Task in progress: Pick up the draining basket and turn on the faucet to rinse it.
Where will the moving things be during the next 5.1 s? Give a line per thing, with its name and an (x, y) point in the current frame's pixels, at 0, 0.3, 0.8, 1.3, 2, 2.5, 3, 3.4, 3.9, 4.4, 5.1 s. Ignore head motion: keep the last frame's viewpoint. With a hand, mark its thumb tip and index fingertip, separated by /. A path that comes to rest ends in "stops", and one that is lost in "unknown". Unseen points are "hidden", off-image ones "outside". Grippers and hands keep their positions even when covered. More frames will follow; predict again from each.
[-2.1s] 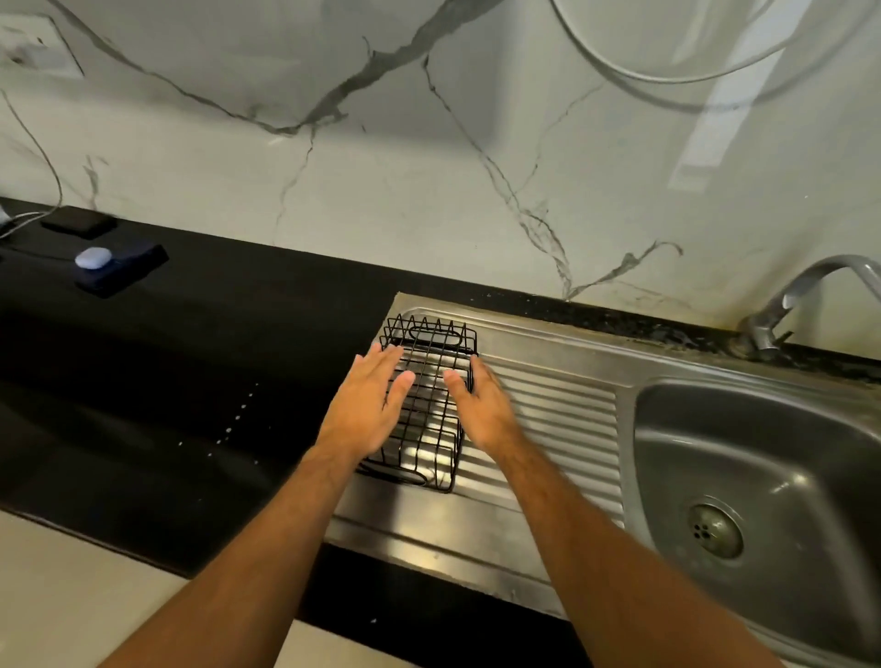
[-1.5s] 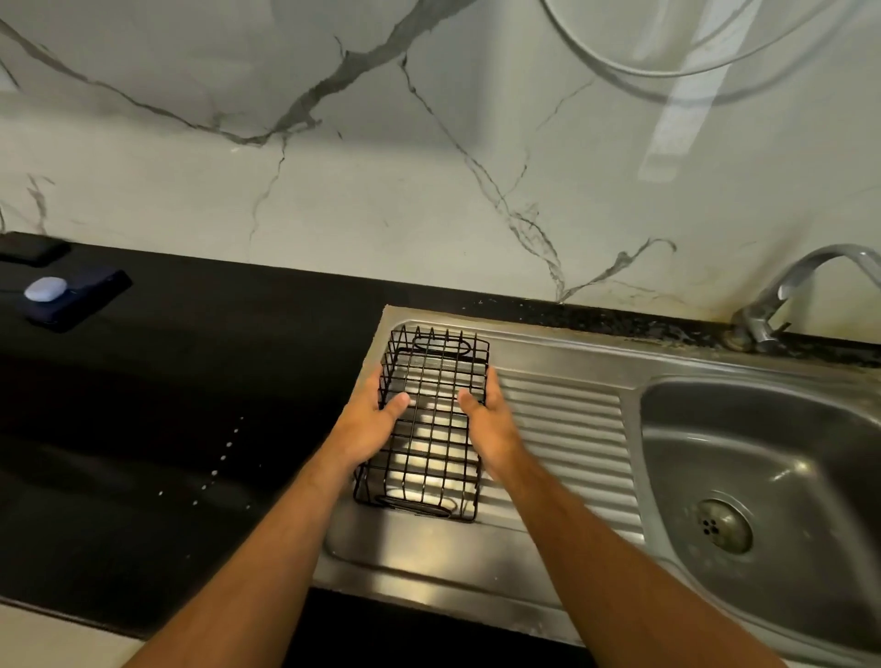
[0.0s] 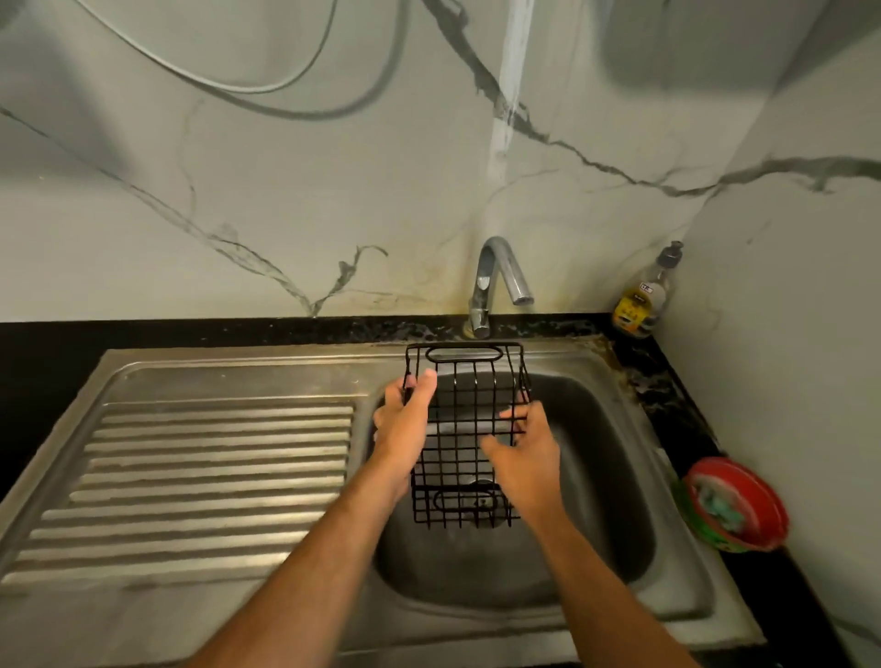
black wire draining basket: (465, 434) (485, 428) (482, 413) (486, 406) (513, 420) (523, 408) (491, 396) (486, 405) (510, 405) (523, 402) (511, 398)
left hand: (430, 362)/(418, 371) (451, 368)/(435, 378) (441, 372)/(428, 370) (452, 381)/(428, 372) (500, 381)/(458, 379) (515, 368)/(466, 360) (457, 366)/(430, 365) (441, 391)/(444, 397) (505, 354)/(431, 366) (488, 385)/(473, 384) (454, 395)/(458, 395)
right hand: (487, 444)/(499, 417) (504, 443)/(513, 414) (536, 333)/(530, 327) (455, 335)/(457, 333) (531, 377)/(529, 377) (546, 368)/(542, 369) (508, 361)/(526, 333) (494, 365)/(522, 335) (481, 379)/(515, 341) (469, 394)/(491, 339) (483, 378)/(482, 340)

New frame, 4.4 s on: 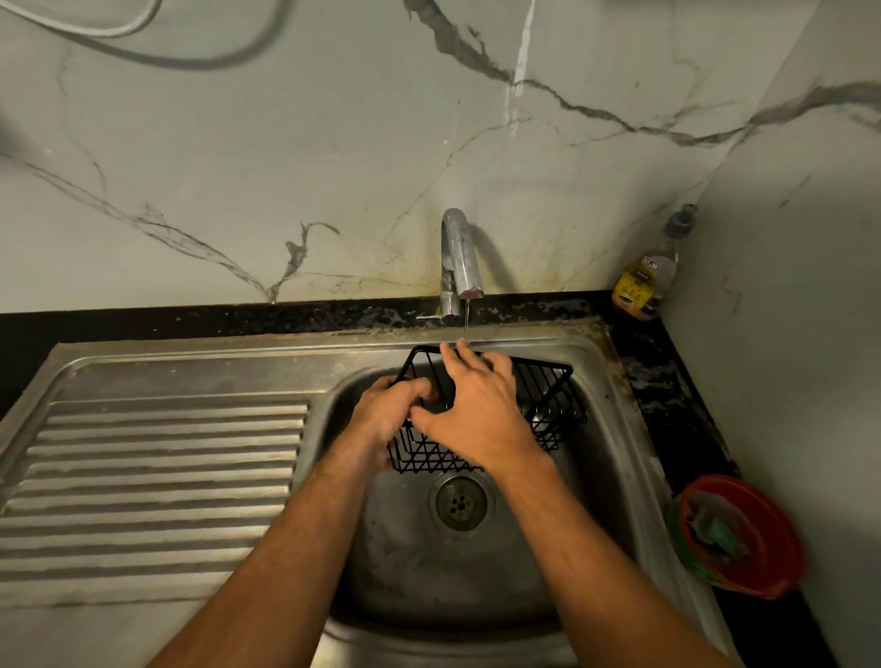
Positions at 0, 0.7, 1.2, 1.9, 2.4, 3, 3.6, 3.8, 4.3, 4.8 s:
black wire draining basket: (482, 410) (469, 405) (451, 418) (431, 419) (443, 422) (451, 440) (458, 425) (456, 424) (454, 421) (424, 433)
left hand: (437, 392)/(428, 387) (401, 402)/(410, 399) (380, 433)/(390, 423) (357, 469)/(367, 443) (379, 452)/(410, 429) (448, 355)/(466, 364) (444, 391)/(460, 392) (444, 401)/(460, 400) (443, 387)/(459, 392) (406, 410)/(419, 397)
right hand: (413, 404)/(447, 335) (425, 387)/(438, 336) (442, 386)/(458, 340) (450, 376)/(506, 324) (436, 383)/(483, 316) (439, 408)/(462, 332) (449, 436)/(474, 361) (445, 446)/(465, 373) (446, 426)/(456, 349) (418, 388)/(429, 346)

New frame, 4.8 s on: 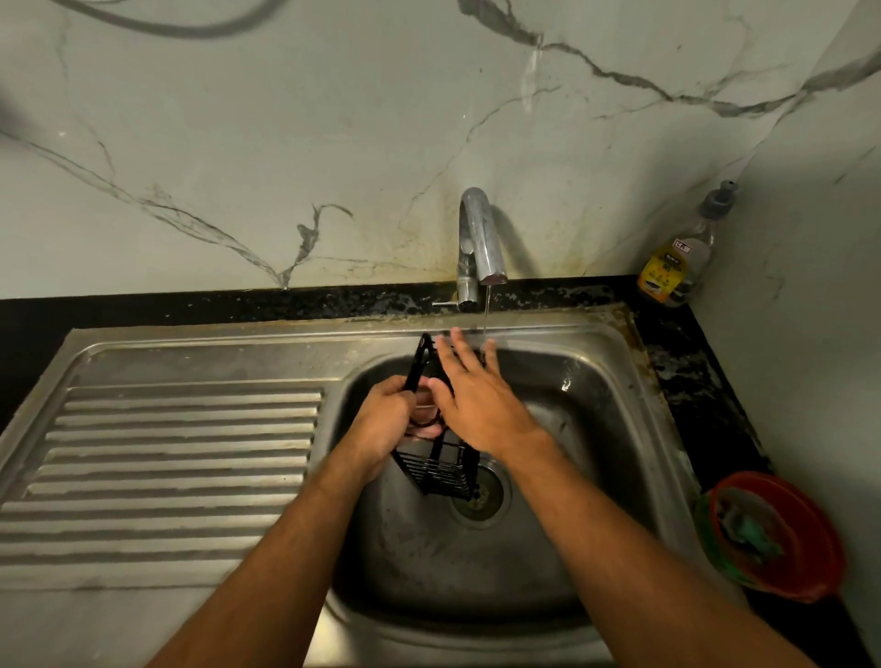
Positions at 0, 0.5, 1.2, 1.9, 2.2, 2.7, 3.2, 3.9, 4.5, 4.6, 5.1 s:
black wire draining basket: (440, 424) (466, 413) (471, 404) (473, 403) (468, 391) (471, 388) (469, 396) (464, 397) (436, 393) (438, 385) (445, 390)
left hand: (422, 400)/(435, 387) (453, 360)/(466, 351) (447, 342)/(458, 333) (469, 380)/(474, 334) (459, 386)/(457, 334) (427, 400)/(419, 347) (408, 414)/(414, 358) (384, 406)/(392, 363) (358, 412)/(364, 386) (366, 418)/(369, 391) (372, 397)/(389, 415)
right hand: (435, 378)/(446, 334) (463, 386)/(479, 336) (452, 402)/(519, 319) (486, 385)/(468, 303) (469, 397)/(481, 315) (466, 364)/(480, 328) (465, 351)/(483, 333) (523, 348)/(529, 307) (507, 345)/(487, 307) (509, 346)/(485, 305) (519, 373)/(490, 329)

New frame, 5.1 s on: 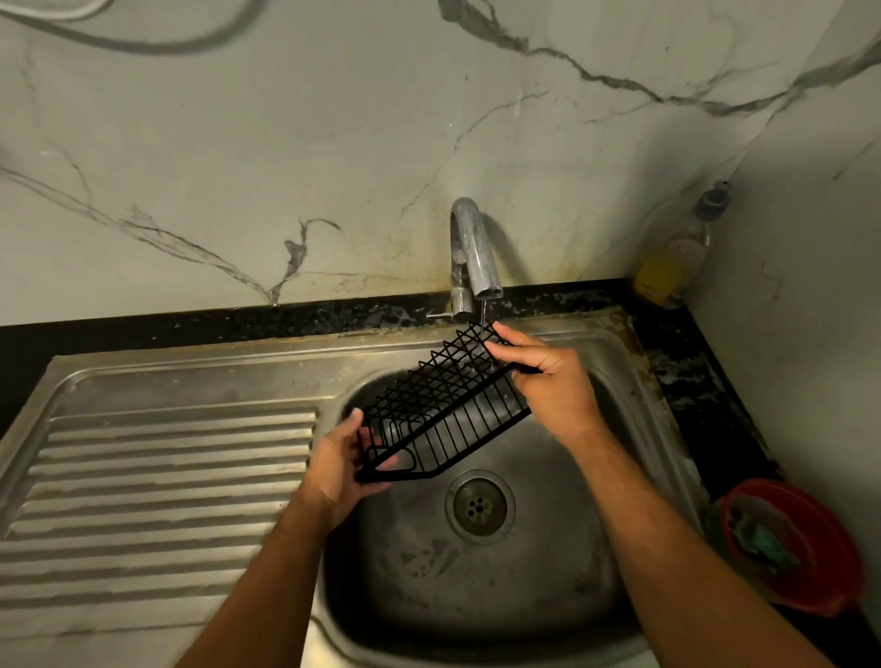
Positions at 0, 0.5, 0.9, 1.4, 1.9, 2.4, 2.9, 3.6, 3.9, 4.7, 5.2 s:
black wire draining basket: (443, 405) (446, 417) (457, 420) (452, 414) (473, 419) (484, 423) (476, 440) (479, 439) (470, 440) (462, 404) (506, 405)
left hand: (368, 415)/(386, 433) (393, 426)/(411, 449) (396, 468)/(408, 474) (378, 440)/(405, 457) (394, 363)/(446, 402) (441, 380)/(447, 407) (507, 420)/(472, 427) (408, 405)/(406, 425) (397, 446)/(390, 435) (392, 460)/(392, 419) (487, 389)/(500, 336)
right hand: (518, 384)/(486, 341) (504, 368)/(469, 324) (503, 369)/(513, 317) (513, 339)/(502, 319) (541, 365)/(522, 329) (542, 399)/(529, 352) (531, 368)/(545, 396) (539, 457)/(551, 448) (561, 401)/(538, 406) (516, 423)/(538, 338) (528, 478)/(532, 465)

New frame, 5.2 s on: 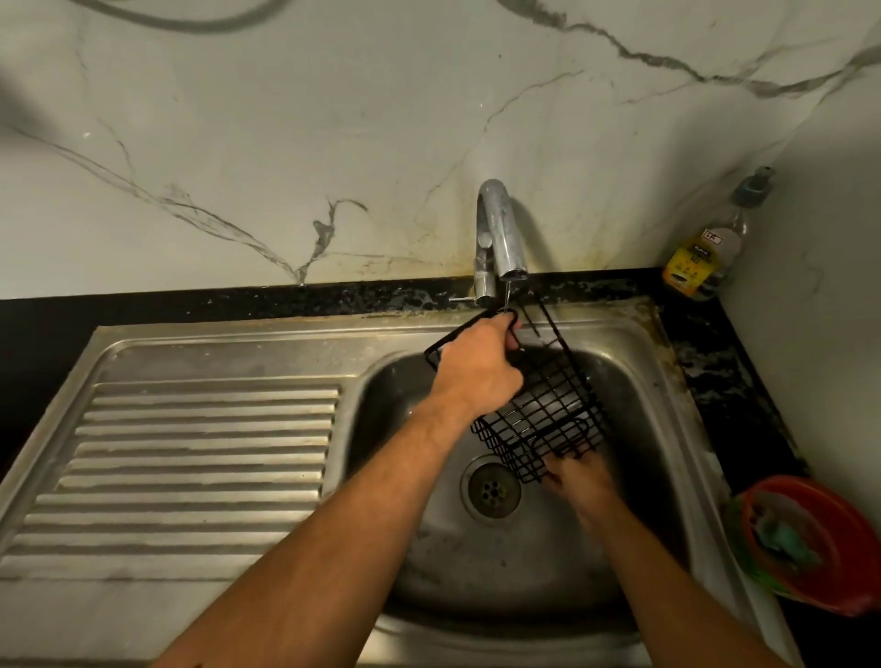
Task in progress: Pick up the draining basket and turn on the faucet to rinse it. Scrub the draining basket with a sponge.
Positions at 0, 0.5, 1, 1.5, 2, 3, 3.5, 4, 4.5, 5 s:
black wire draining basket: (526, 390) (501, 421) (493, 413) (491, 425) (479, 401) (485, 455) (495, 502) (500, 494) (529, 495) (550, 484)
left hand: (508, 372)/(522, 320) (456, 410)/(449, 378) (409, 389)/(414, 403) (404, 378)/(421, 411) (413, 377)/(415, 426) (412, 409)/(423, 458) (422, 423)/(434, 477) (487, 486)/(454, 457) (534, 465)/(499, 447) (556, 440)/(497, 431)
right hand: (544, 464)/(549, 452) (546, 467)/(562, 444) (553, 370)/(543, 364) (594, 369)/(575, 401) (513, 291)/(517, 292) (524, 327)/(524, 315) (554, 472)/(572, 442) (556, 485)/(589, 458) (577, 514)/(574, 489) (779, 513)/(767, 508)

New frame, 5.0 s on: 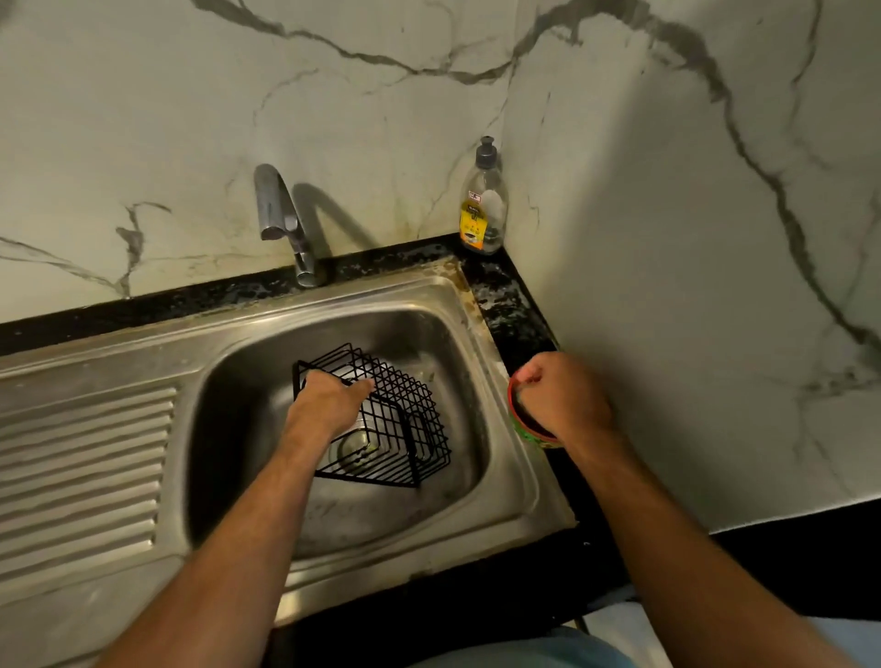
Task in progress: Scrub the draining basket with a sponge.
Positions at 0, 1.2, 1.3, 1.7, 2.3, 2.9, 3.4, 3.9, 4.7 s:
black wire draining basket: (379, 417) (374, 421) (355, 415) (320, 438) (340, 442) (332, 455) (326, 453) (337, 443) (332, 440)
green sponge: hidden (525, 375) (520, 371) (372, 390) (373, 380) (316, 414) (301, 412) (302, 403) (341, 380)
left hand: (372, 377)/(329, 385) (373, 405)/(352, 390) (374, 417)/(357, 390) (329, 457)/(342, 397) (336, 479)/(306, 384) (333, 498)/(292, 439) (327, 495)/(293, 443) (334, 485)/(294, 439) (334, 482)/(290, 445)
right hand: (528, 384)/(521, 383) (531, 375)/(521, 360) (529, 372)/(515, 354) (372, 372)/(367, 372) (377, 365)/(379, 355) (312, 414)/(300, 404) (295, 413)/(290, 405) (302, 401)/(295, 394) (343, 379)/(337, 372)

